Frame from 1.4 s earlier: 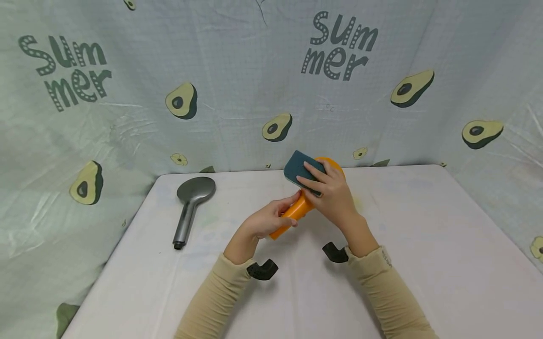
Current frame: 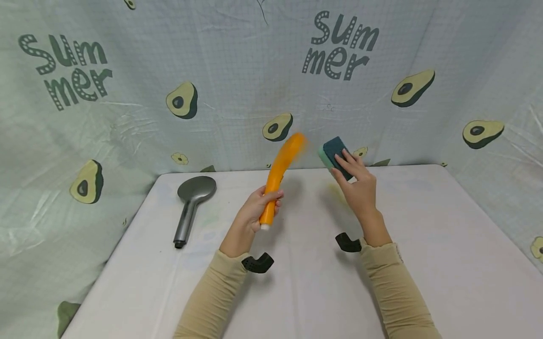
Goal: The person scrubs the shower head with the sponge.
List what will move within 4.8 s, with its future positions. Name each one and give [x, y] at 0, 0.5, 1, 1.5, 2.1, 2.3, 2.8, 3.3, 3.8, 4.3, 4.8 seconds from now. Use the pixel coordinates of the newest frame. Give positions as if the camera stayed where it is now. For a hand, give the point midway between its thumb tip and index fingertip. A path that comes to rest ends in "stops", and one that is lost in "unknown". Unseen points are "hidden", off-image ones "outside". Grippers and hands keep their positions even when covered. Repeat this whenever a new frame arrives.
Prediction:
orange shower head: [277, 172] [281, 172] [287, 181] [297, 191] stops
green and dark blue sponge: [337, 158] [330, 160] [323, 160] [319, 164] [311, 170] [328, 165] [308, 171] [325, 166] [321, 167] [300, 174] [323, 166]
left hand: [278, 188] [277, 183] [280, 186] [288, 192] [282, 190] stops
right hand: [331, 164] [324, 165] [318, 168] [313, 171] [305, 179] [317, 173] [302, 180] [315, 174] [313, 175] [295, 182] [313, 174]

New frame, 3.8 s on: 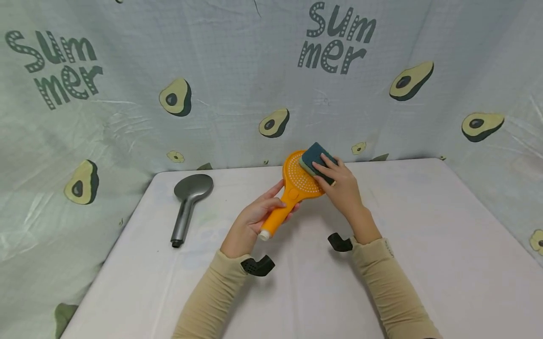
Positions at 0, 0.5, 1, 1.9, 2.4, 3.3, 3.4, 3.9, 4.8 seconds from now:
orange shower head: [294, 191] [290, 190] [290, 189] [296, 195] [297, 197] [302, 201] [302, 200] [300, 201] [279, 182]
green and dark blue sponge: [318, 163] [297, 170] [321, 162] [325, 163] [304, 172] [314, 164] [321, 163] [294, 174] [301, 168]
left hand: [283, 190] [280, 188] [280, 189] [285, 194] [288, 196] [291, 198] [291, 198] [291, 198] [269, 182]
right hand: [310, 171] [292, 179] [310, 171] [313, 171] [298, 181] [306, 175] [313, 173] [292, 186] [296, 178]

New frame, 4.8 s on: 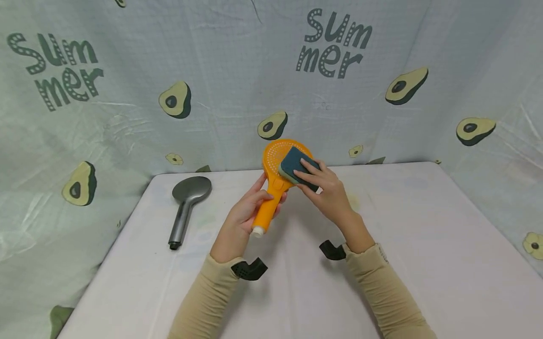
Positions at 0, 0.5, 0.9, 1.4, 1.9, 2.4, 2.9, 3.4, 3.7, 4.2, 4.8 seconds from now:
orange shower head: [278, 183] [278, 182] [282, 183] [279, 180] [276, 187] [273, 196] [274, 195] [278, 197] [280, 200] stops
green and dark blue sponge: [300, 169] [307, 164] [319, 161] [314, 161] [307, 166] [303, 177] [295, 182] [307, 171] [288, 179] [309, 161] [293, 168]
left hand: [268, 183] [269, 182] [271, 183] [269, 180] [265, 187] [260, 198] [262, 196] [266, 198] [270, 195] [271, 199] [273, 199]
right hand: [295, 179] [301, 175] [309, 170] [304, 170] [299, 175] [298, 188] [292, 193] [299, 181] [284, 190] [298, 169] [287, 178]

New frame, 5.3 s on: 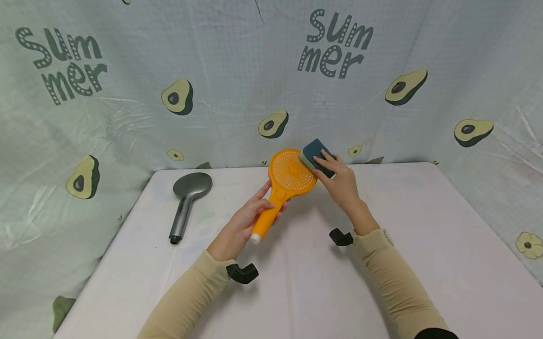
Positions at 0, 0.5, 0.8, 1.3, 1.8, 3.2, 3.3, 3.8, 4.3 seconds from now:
orange shower head: [282, 191] [277, 182] [276, 178] [270, 176] [256, 172] [248, 170] [252, 171] [252, 171] [242, 168]
green and dark blue sponge: [318, 158] [310, 160] [306, 164] [295, 170] [294, 179] [290, 179] stops
left hand: [270, 192] [265, 177] [264, 175] [268, 180] [252, 171] [246, 171] [248, 172] [250, 172] [237, 168]
right hand: [310, 166] [303, 169] [300, 171] [291, 181] [290, 189] stops

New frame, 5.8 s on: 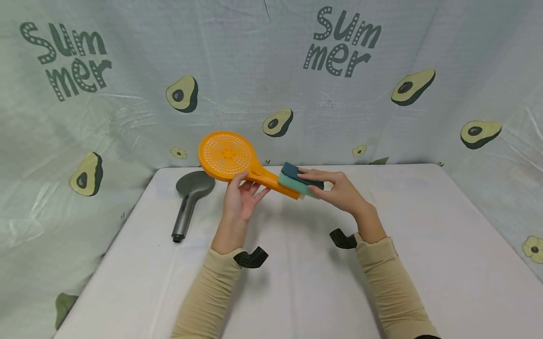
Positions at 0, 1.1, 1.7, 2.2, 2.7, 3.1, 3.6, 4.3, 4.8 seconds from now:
orange shower head: [248, 169] [252, 172] [252, 170] [256, 172] [258, 173] [259, 172] [258, 173] [250, 170] [252, 169]
green and dark blue sponge: [300, 180] [282, 177] [288, 180] [289, 181] [291, 180] [290, 178] [285, 176] [294, 181] [294, 182]
left hand: [243, 169] [250, 173] [247, 173] [252, 174] [254, 175] [255, 175] [255, 174] [245, 171] [247, 171]
right hand: [297, 184] [283, 183] [291, 180] [290, 181] [292, 180] [290, 183] [285, 186] [293, 186] [292, 188]

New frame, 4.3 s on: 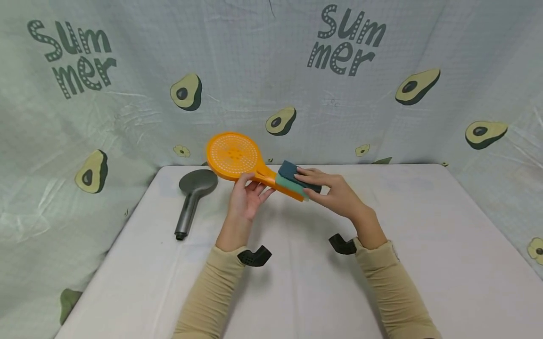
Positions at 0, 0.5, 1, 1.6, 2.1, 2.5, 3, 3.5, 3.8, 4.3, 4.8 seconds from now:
green and dark blue sponge: [297, 180] [297, 181] [298, 182] [304, 179] [306, 175] [307, 174] [308, 174] [309, 174] [310, 173] [306, 174] [302, 175]
left hand: [249, 169] [251, 169] [251, 169] [257, 168] [253, 162] [247, 160] [241, 159] [241, 162] [245, 162] stops
right hand: [297, 185] [295, 186] [297, 187] [303, 183] [307, 180] [308, 179] [309, 179] [309, 178] [310, 178] [307, 180] [303, 185]

